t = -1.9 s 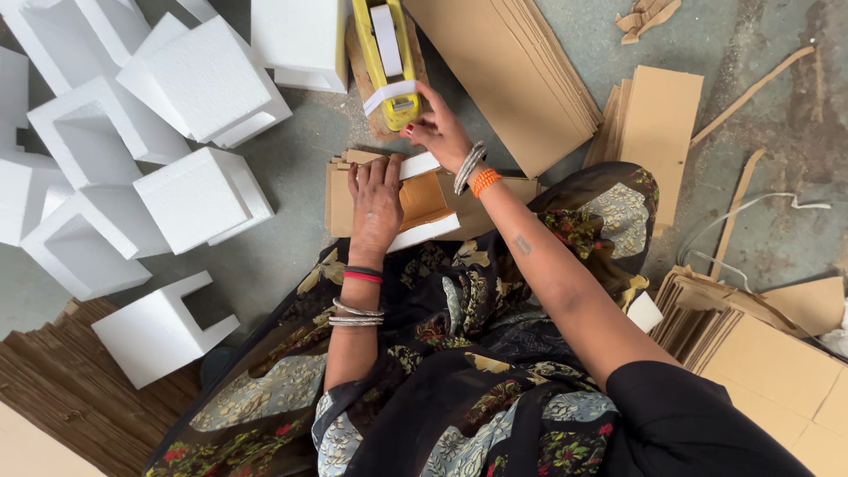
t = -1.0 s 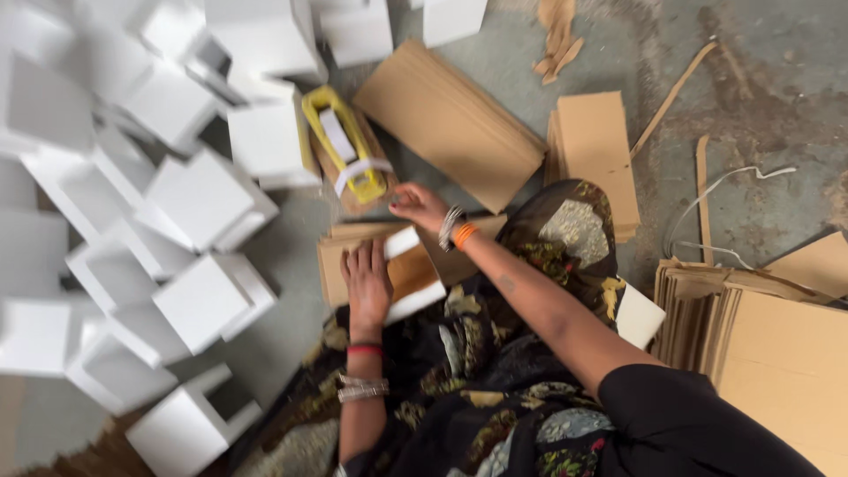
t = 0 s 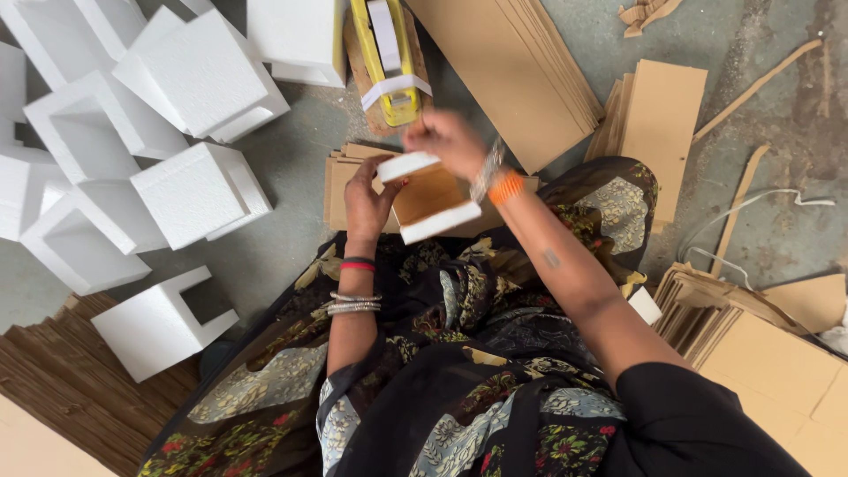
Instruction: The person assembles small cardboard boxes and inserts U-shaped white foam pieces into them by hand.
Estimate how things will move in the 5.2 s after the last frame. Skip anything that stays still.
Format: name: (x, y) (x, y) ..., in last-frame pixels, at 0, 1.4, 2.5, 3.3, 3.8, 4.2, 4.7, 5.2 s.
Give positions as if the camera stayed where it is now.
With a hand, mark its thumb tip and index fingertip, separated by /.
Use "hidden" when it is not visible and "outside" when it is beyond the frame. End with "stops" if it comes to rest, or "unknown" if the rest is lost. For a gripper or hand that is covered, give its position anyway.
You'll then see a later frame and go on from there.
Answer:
U-shaped white foam piece covered in cardboard: (425, 196) (429, 181) (447, 208) (453, 229) (408, 196) (404, 197) (417, 182) (428, 182)
left hand: (408, 181)/(390, 158) (411, 173)/(401, 146) (424, 196)/(417, 171) (433, 210)/(415, 188) (387, 189)/(379, 162) (391, 187)/(383, 157) (398, 169)/(392, 148) (397, 178)/(401, 154)
right hand: (410, 144)/(410, 142) (407, 194)/(417, 184) (410, 145)/(415, 88) (436, 206)/(431, 154) (472, 219)/(452, 188) (401, 85)/(402, 91) (416, 200)/(410, 195) (412, 180)/(409, 177)

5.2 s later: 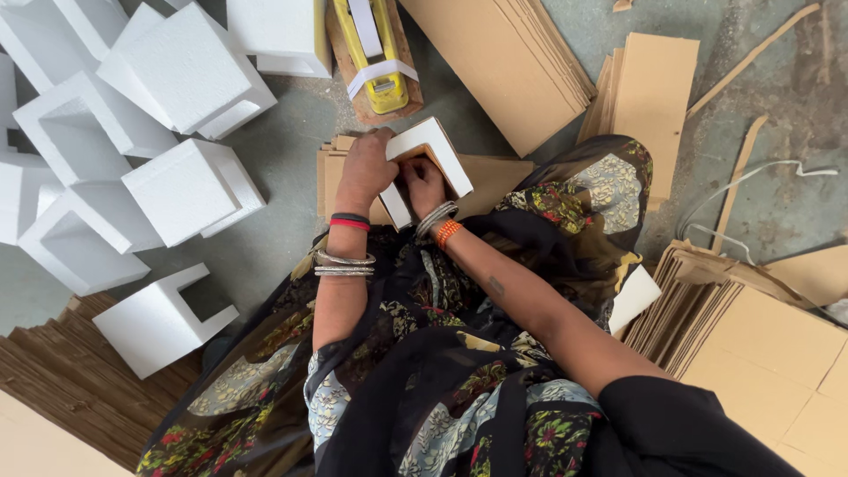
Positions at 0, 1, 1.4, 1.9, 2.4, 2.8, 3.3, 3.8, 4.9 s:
U-shaped white foam piece covered in cardboard: (421, 170) (427, 186) (432, 194) (440, 207) (439, 200) (452, 198) outside hidden hidden
left hand: (389, 165)/(393, 141) (395, 174)/(394, 147) (398, 184)/(397, 153) (416, 219)/(422, 187) (417, 216)/(418, 167) (435, 194)/(439, 149) (388, 170)/(361, 134) (386, 216)/(369, 160) (398, 222)/(376, 167)
right hand: (406, 168)/(403, 166) (396, 117)/(405, 66) (400, 132)/(401, 78) (452, 175)/(462, 125) (437, 224)/(437, 169) (450, 218)/(457, 162) (674, 57)/(713, 31) (661, 153)/(712, 128) outside

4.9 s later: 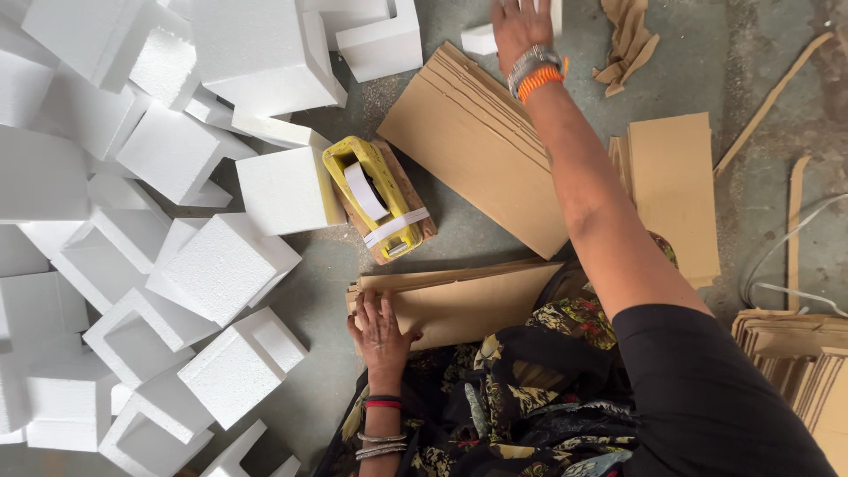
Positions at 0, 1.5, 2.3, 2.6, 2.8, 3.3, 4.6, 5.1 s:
U-shaped white foam piece: (510, 27) (445, 352) (380, 353) (390, 372) (409, 392) (422, 360) (460, 318) (469, 307)
long brown cardboard strip: (457, 305) (457, 305) (424, 293) (381, 301) (398, 305) (423, 327) (461, 332) (468, 332)
left hand: (420, 335)/(387, 291) (427, 311)/(400, 293) (363, 335)/(325, 321) (376, 334)/(327, 318) (396, 339)/(340, 316) (428, 350)/(383, 344) (422, 278)/(405, 252) (420, 277)/(406, 248)
right hand: (510, 53)/(509, 25) (414, 376)/(418, 320) (457, 280)/(470, 239) (415, 340)/(423, 283) (433, 341)/(436, 275) (451, 344)/(466, 305) (533, 236)/(539, 192) (656, 185)/(649, 103)

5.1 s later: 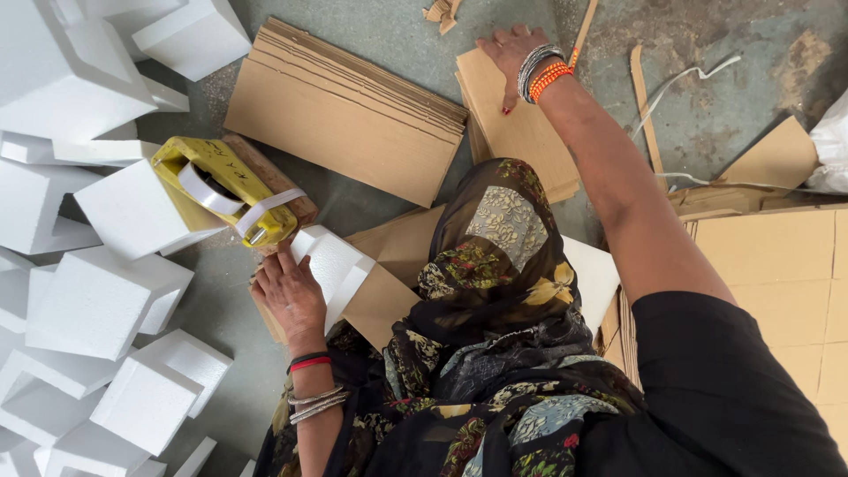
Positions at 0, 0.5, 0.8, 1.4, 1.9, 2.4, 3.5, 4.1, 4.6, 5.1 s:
U-shaped white foam piece: (329, 272) (330, 271) (330, 268) (328, 264) (332, 299) (333, 312) (354, 280) (339, 277) (346, 273) (341, 281)
long brown cardboard strip: (364, 298) (369, 297) (367, 295) (364, 299) (378, 311) (381, 321) (386, 312) (381, 316) (389, 310) (387, 320)
short orange-brown cardboard strip: (519, 119) (522, 111) (522, 90) (411, 121) (292, 257) (317, 264) (353, 292) (342, 278) (350, 277) (342, 281)
left hand: (306, 260)/(281, 235) (308, 260)/(284, 236) (306, 257)/(284, 233) (310, 253)/(287, 238) (308, 258)/(303, 259) (305, 262)/(301, 261) (325, 292)/(302, 266) (327, 293)/(267, 296) (331, 288)/(308, 293) (312, 310)/(284, 283)
right hand: (511, 114)/(482, 37) (601, 29)/(595, 8) (539, 142)/(525, 125) (464, 159)/(416, 128) (372, 300)/(325, 292) (367, 312)/(341, 302) (349, 290)/(359, 274) (336, 258)/(323, 225) (341, 269)/(322, 215) (344, 248)/(349, 230)

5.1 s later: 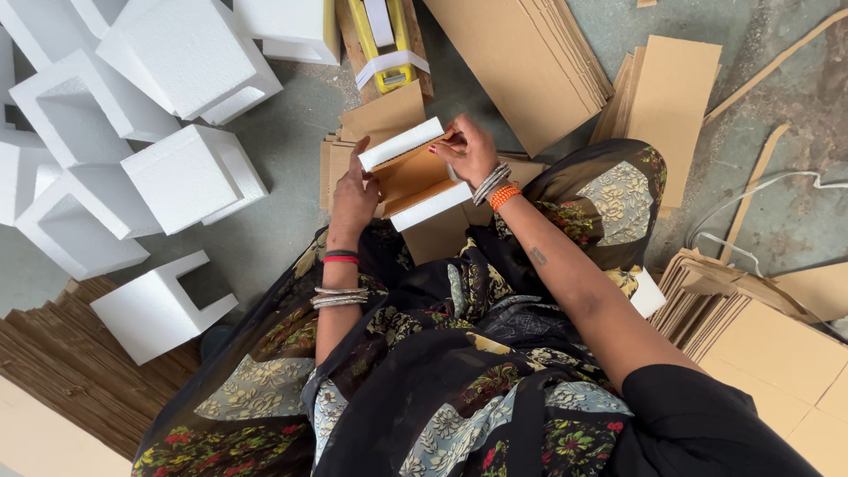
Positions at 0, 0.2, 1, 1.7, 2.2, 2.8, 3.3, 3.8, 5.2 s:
long brown cardboard strip: (432, 231) (432, 231) (432, 231) (433, 226) (424, 230) (426, 232) (421, 215) (426, 228) (424, 236)
left hand: (373, 183)/(364, 143) (375, 176)/(370, 150) (393, 171)/(371, 155) (389, 175)/(363, 138) (395, 162)/(378, 126) (402, 156)/(386, 122) (398, 143)/(381, 120) (410, 142)/(392, 120) (406, 153)/(390, 125)
right hand: (433, 147)/(448, 133) (440, 147)/(454, 134) (435, 145)/(451, 123) (426, 147)/(434, 118) (424, 153)/(433, 119) (415, 153)/(420, 116) (412, 149)/(422, 105) (438, 205)/(439, 175) (423, 65)/(422, 68)

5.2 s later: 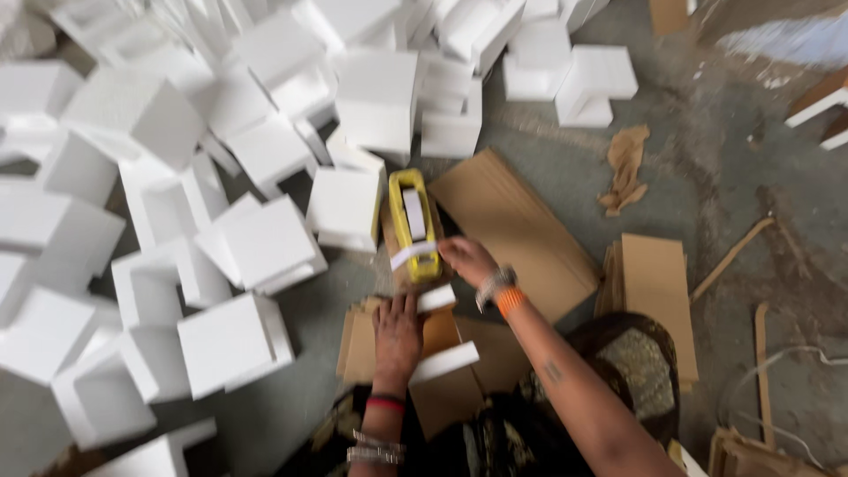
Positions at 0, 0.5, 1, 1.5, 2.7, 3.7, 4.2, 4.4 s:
U-shaped white foam piece: (435, 331) (435, 329) (438, 332) (438, 332) (459, 335) stops
right hand: (439, 251)/(438, 254) (453, 318)/(451, 320) (444, 315)/(456, 308) (434, 279)/(433, 249) (481, 315)/(472, 291) (436, 325)/(437, 329) (438, 312)/(447, 305) (430, 280)/(441, 247)

